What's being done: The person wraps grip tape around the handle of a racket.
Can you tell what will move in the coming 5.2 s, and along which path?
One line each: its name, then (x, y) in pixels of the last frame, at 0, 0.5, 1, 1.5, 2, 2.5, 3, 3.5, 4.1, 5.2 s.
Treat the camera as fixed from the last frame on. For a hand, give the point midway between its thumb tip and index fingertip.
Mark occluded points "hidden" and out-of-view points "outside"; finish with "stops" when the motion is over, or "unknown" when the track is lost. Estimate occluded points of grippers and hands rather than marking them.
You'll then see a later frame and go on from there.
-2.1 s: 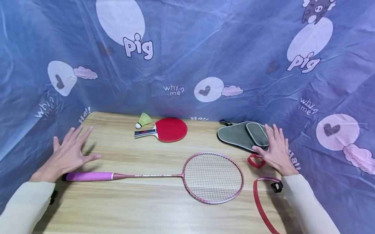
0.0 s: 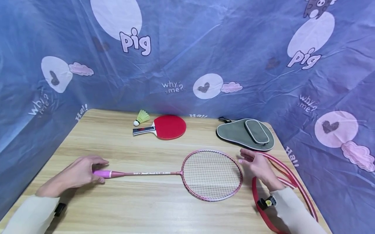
pink badminton racket: (158, 173) (158, 173) (156, 169) (155, 161) (160, 150) (166, 135) (167, 120) (171, 82) (176, 75) (180, 74)
left hand: (108, 175) (108, 178) (107, 176) (106, 169) (114, 161) (123, 155) (133, 147) (149, 138) (171, 137) (182, 142)
right hand: (244, 156) (241, 162) (241, 164) (249, 155) (267, 132) (290, 94) unknown

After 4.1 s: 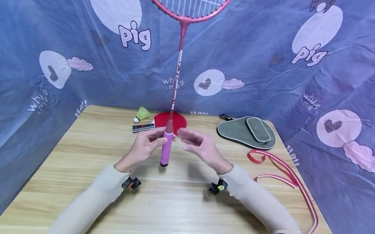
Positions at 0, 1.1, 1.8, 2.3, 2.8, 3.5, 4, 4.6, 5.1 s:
left hand: (172, 135) (183, 141) (186, 148) (184, 145) stops
right hand: (184, 139) (178, 157) (179, 160) (179, 157) (179, 157) (198, 147) (252, 133) (272, 157) (273, 159)

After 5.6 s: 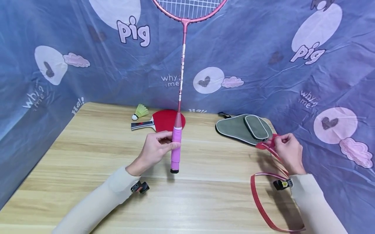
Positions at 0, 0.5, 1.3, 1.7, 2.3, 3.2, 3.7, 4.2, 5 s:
pink badminton racket: (183, 66) (183, 66) (182, 65) (183, 65) (183, 65) (192, 65) (197, 69) (196, 67) (200, 66)
red grip tape strip: (277, 170) (282, 165) (242, 180) (240, 192) (238, 193) (240, 189) (243, 189) (239, 192) (233, 183)
right hand: (284, 139) (270, 117) (217, 110) (192, 124) (187, 126) (186, 127) (185, 128) (184, 129) (185, 132)

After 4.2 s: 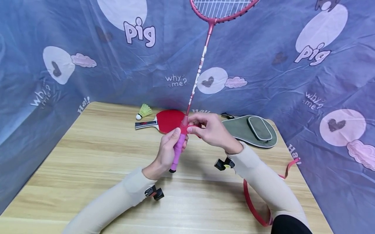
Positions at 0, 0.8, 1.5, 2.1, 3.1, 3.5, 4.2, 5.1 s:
pink badminton racket: (200, 67) (205, 66) (214, 69) (208, 72) (194, 63) (207, 61) (204, 58) (195, 60)
red grip tape strip: (246, 187) (240, 181) (241, 180) (242, 181) (239, 181) stops
left hand: (185, 134) (189, 137) (190, 131) (191, 132) (193, 133) (194, 132) (189, 128) (191, 129)
right hand: (188, 128) (189, 132) (195, 132) (193, 132) (195, 128) (197, 129) (195, 124) (193, 127)

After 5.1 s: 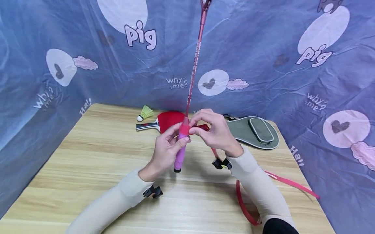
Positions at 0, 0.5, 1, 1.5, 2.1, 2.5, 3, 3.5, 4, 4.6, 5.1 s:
pink badminton racket: (195, 62) (190, 62) (199, 63) (202, 62) (192, 62) (210, 63) (183, 65) (182, 73) (202, 73) (214, 79) (186, 68)

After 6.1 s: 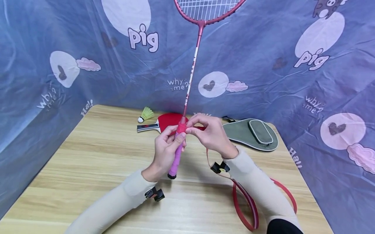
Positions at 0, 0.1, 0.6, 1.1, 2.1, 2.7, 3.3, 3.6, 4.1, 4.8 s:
pink badminton racket: (193, 68) (194, 68) (199, 67) (191, 71) (193, 68) (190, 66) (204, 66) (208, 66) (198, 63) (201, 60)
red grip tape strip: (236, 184) (235, 184) (235, 184) (234, 183) (233, 185) (225, 181) (211, 181) stops

